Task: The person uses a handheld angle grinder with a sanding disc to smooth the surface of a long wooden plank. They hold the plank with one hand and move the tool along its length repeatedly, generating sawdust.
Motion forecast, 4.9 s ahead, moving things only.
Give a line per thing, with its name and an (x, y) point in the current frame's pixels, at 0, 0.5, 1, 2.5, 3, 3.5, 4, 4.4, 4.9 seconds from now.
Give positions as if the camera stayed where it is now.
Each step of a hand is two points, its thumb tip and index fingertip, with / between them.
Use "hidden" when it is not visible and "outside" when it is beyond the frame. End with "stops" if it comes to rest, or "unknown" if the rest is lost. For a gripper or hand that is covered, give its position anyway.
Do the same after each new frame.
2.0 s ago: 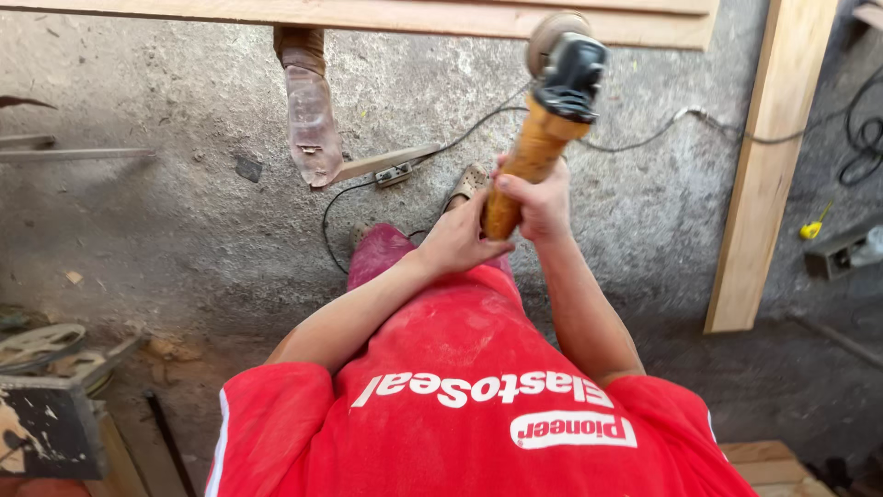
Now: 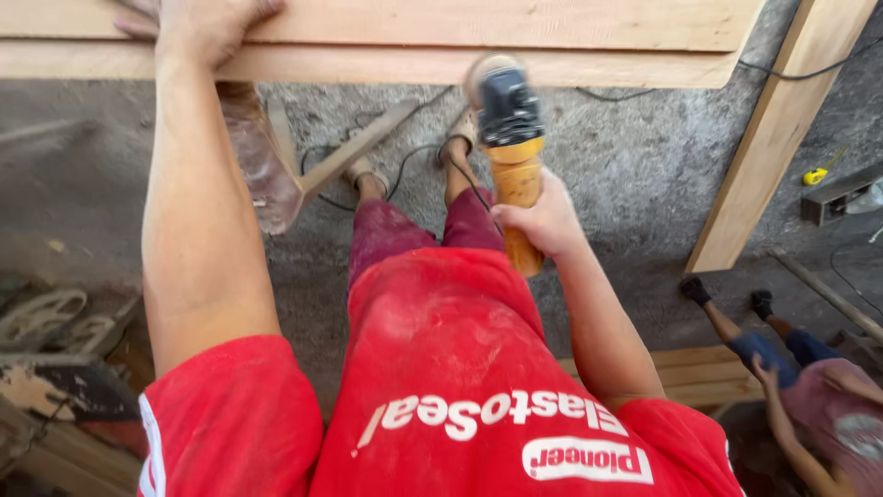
yellow and black angle grinder: (513, 152) (440, 143) (469, 142) (620, 168) (579, 157) (635, 168) (588, 174) (614, 182) (638, 175)
right hand: (496, 207)/(503, 173) (433, 197)/(446, 160) (446, 196)/(458, 164) (584, 212)/(595, 185) (557, 211)/(569, 177) (596, 208)/(608, 180) (555, 215)/(569, 189) (576, 219)/(588, 194) (598, 214)/(609, 187)

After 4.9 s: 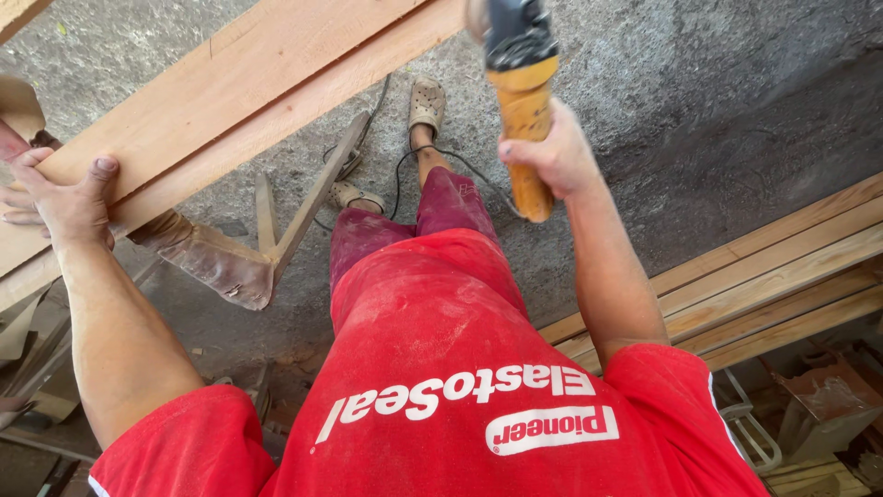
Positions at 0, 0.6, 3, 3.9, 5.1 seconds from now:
yellow and black angle grinder: (523, 83) (546, 76) (372, 142) (425, 108) (441, 102)
right hand: (503, 147)/(508, 112) (522, 144)/(525, 105) (378, 195)/(382, 164) (432, 167)/(434, 135) (428, 164)/(435, 134)

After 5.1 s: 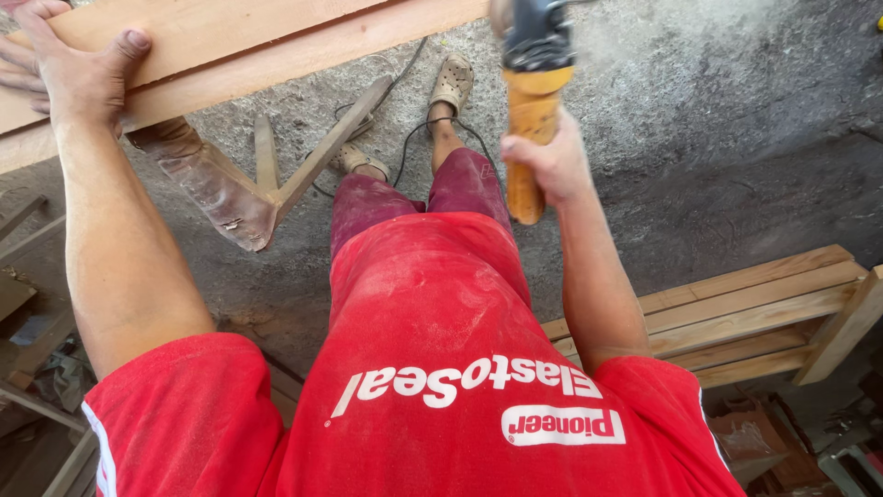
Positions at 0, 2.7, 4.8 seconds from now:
yellow and black angle grinder: (535, 86) (399, 109) (378, 121)
right hand: (503, 147)/(513, 117) (394, 172)/(400, 137) (376, 180)/(386, 147)

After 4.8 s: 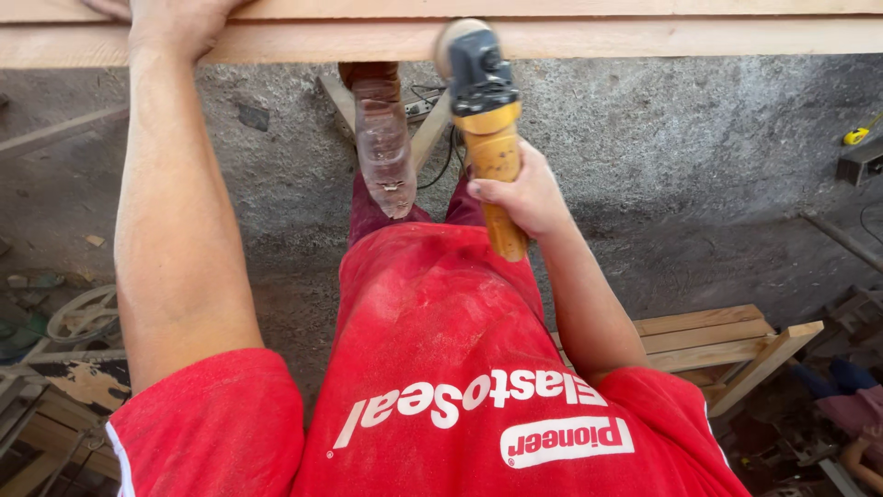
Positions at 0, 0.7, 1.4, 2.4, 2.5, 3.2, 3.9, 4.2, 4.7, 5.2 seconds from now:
yellow and black angle grinder: (487, 130) (506, 140) (585, 139) (514, 142) (548, 138) (543, 148) (563, 145) (670, 155) (620, 160) (797, 220)
right hand: (473, 186)/(482, 155) (490, 193)/(500, 153) (549, 183)/(559, 154) (503, 197)/(513, 159) (529, 191)/(541, 156) (532, 202)/(541, 161) (545, 201)/(553, 165) (634, 195)/(641, 165) (599, 209)/(608, 176) (752, 242)/(753, 210)

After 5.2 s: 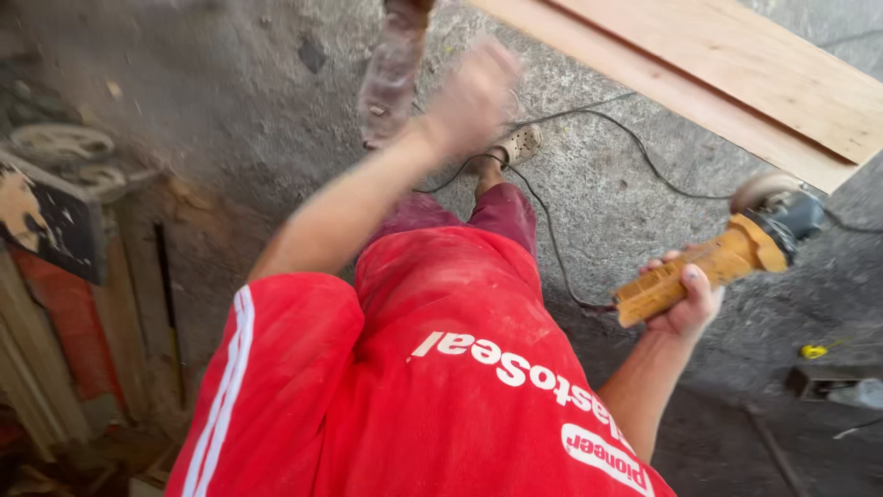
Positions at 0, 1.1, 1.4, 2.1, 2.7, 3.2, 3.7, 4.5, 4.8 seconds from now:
yellow and black angle grinder: (731, 253) (336, 98) (285, 77) (273, 61) (245, 86) (221, 85) (255, 85) (276, 88) (341, 100)
left hand: (505, 112)/(503, 93) (380, 253)/(388, 243) (324, 226)/(332, 209) (220, 191)/(221, 179) (170, 186)/(182, 183) outside outside unknown
right hand: (685, 268)/(692, 243) (349, 156)/(336, 125) (302, 129)/(296, 106) (257, 105)/(272, 81) (206, 120)/(241, 98) (198, 134)/(219, 107) (230, 128)/(256, 104) (253, 135)/(281, 110) (307, 136)/(332, 117)

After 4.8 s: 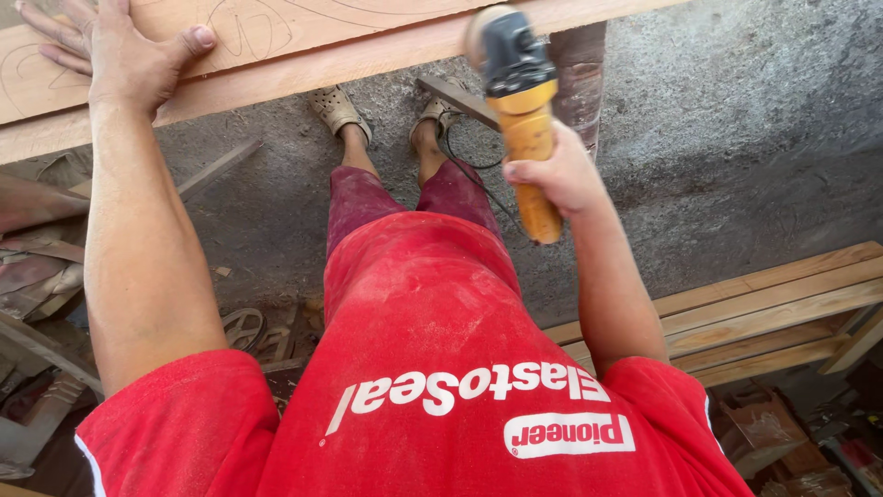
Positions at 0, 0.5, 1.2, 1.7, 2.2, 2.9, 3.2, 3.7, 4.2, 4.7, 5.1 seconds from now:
yellow and black angle grinder: (523, 113) (550, 113) (649, 86) (593, 92) (599, 107) (740, 85) (500, 130) (550, 118) (540, 104) (511, 104) (537, 104)
left hand: (216, 37)/outside (208, 47)/outside (195, 34)/outside (192, 21)/outside (211, 21)/outside (222, 25)/outside (247, 19)/outside (271, 19)/outside outside (271, 1)/outside outside
right hand: (506, 170)/(510, 134) (530, 171)/(533, 133) (611, 137)/(614, 104) (580, 153)/(583, 109) (585, 160)/(587, 120) (700, 128)/(696, 102) (502, 186)/(509, 146) (516, 164)/(524, 136) (501, 149)/(509, 128) (489, 155)/(495, 125) (511, 151)/(519, 118)

